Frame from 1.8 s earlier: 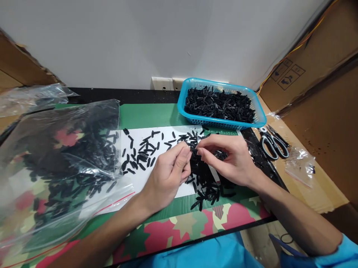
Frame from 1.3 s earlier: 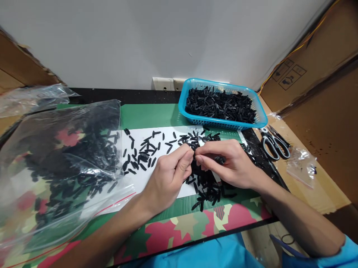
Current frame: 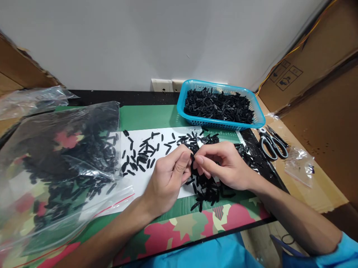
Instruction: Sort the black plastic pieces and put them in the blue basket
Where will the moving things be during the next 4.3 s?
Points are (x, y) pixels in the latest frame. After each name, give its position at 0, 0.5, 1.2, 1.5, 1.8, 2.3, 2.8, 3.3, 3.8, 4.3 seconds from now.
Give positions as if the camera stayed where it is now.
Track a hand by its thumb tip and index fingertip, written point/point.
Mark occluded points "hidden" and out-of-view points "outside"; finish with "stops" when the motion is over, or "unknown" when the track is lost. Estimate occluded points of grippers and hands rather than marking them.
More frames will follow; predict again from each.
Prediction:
handful of black plastic pieces: hidden hidden hidden hidden hidden (178, 182) (173, 183) (170, 188) (167, 180) hidden
left hand: (189, 153)/(188, 171) (192, 157)/(186, 174) (196, 161)/(194, 170) (196, 163)/(192, 174) (195, 154)/(190, 171) (192, 148)/(189, 167) (191, 147)/(187, 164) (190, 148)/(188, 167) (181, 142)/(182, 161) unknown
right hand: (194, 161)/(199, 173) (197, 162)/(203, 172) (202, 163)/(210, 174) (204, 163)/(210, 173) (202, 159)/(203, 168) (196, 157)/(193, 155) (203, 149)/(198, 148) (201, 153)/(197, 154) (216, 125)/(211, 119) (180, 181)/(173, 181)

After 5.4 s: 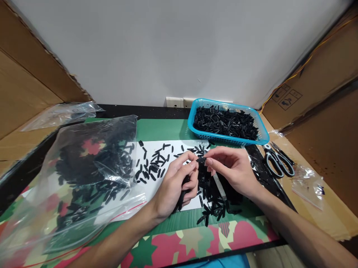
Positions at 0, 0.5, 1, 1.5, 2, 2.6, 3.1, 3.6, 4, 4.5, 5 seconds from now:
handful of black plastic pieces: (183, 191) (182, 195) (183, 195) (183, 197) (181, 194) (180, 191) (178, 167) (184, 177) (188, 177) (188, 187) hidden
small black plastic piece: (201, 159) (201, 160) (201, 162) (201, 161) (201, 164) (209, 153) (238, 120) hidden hidden hidden hidden
left hand: (198, 159)/(195, 168) (199, 157)/(195, 169) (196, 156)/(195, 173) (200, 158)/(196, 172) (200, 159)/(198, 173) (195, 155)/(195, 170) (186, 137)/(186, 147) (191, 147)/(198, 159) (195, 151)/(199, 163) (203, 153)/(200, 166) (203, 153)/(201, 165)
right hand: (206, 163)/(204, 160) (204, 164)/(203, 164) (205, 162)/(205, 167) (206, 162)/(204, 164) (204, 166)/(203, 164) (215, 153)/(215, 155) (237, 116)/(241, 118) (202, 175)/(201, 170) (194, 185)/(190, 187) (205, 155)/(206, 156) (207, 152)/(207, 155)

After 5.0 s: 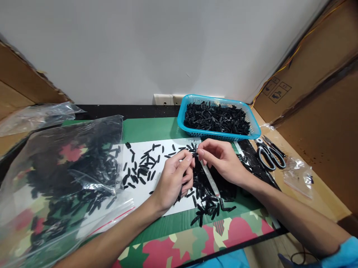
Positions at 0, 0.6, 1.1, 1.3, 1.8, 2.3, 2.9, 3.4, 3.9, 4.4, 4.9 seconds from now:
left hand: (194, 153)/(192, 166) (193, 153)/(193, 170) (196, 156)/(192, 172) (196, 155)/(191, 171) (183, 149)/(187, 164) (180, 149)/(188, 161) (187, 153)/(189, 163) (187, 147)/(190, 164) (194, 152)/(192, 159) (197, 154)/(195, 162) (193, 151)/(190, 160)
right hand: (197, 152)/(198, 155) (196, 152)/(200, 162) (194, 158)/(196, 167) (194, 158)/(197, 167) (225, 124)/(227, 120) (180, 199)/(176, 194) (187, 194)/(176, 195) (197, 158)/(196, 157) (195, 156)/(196, 153) (196, 156)/(200, 157) (201, 153)/(201, 155)

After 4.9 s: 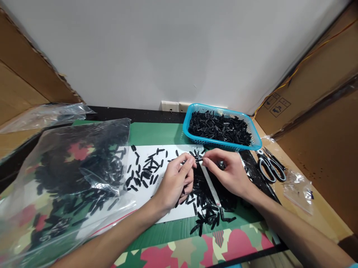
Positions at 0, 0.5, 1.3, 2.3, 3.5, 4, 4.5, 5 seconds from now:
handful of black plastic pieces: hidden (175, 185) (181, 191) hidden hidden (183, 176) hidden hidden
left hand: (197, 157)/(194, 166) (187, 153)/(188, 159) (194, 155)/(195, 166) (200, 160)/(196, 165) (195, 157)/(196, 168) (189, 153)/(193, 161) (197, 157)/(195, 169) (200, 159)/(197, 172)
right hand: (206, 160)/(205, 162) (199, 179)/(197, 173) (202, 169)/(199, 169) (201, 165)/(201, 161) (216, 152)/(214, 152) (186, 194)/(180, 196) (201, 164)/(201, 162) (200, 164)/(200, 162)

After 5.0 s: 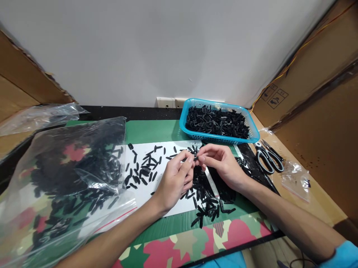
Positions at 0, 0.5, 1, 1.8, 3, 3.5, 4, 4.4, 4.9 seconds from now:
left hand: (196, 155)/(194, 167) (198, 156)/(195, 170) (201, 158)/(195, 171) (202, 161)/(197, 173) (197, 157)/(194, 169) (180, 150)/(188, 159) (185, 152)/(193, 162) (188, 149)/(190, 159) (196, 155)/(193, 168)
right hand: (197, 160)/(197, 158) (197, 159)/(198, 158) (201, 157)/(199, 158) (201, 160)/(201, 164) (200, 154)/(202, 163) (187, 190)/(187, 188) (186, 190)/(187, 192) (189, 183)/(183, 185) (197, 159)/(199, 158)

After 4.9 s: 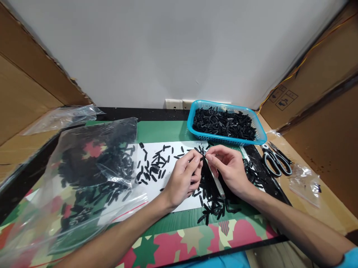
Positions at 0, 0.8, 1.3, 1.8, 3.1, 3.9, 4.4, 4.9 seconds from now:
left hand: (203, 154)/(200, 166) (206, 156)/(202, 168) (203, 154)/(199, 169) (202, 157)/(196, 166) (199, 153)/(204, 159) (208, 160)/(202, 171) stops
right hand: (205, 157)/(206, 157) (203, 160)/(205, 162) (202, 164)/(204, 160) (236, 130)/(235, 117) (200, 171)/(203, 177) (208, 156)/(203, 155) (207, 159)/(202, 157) (205, 160)/(205, 160)

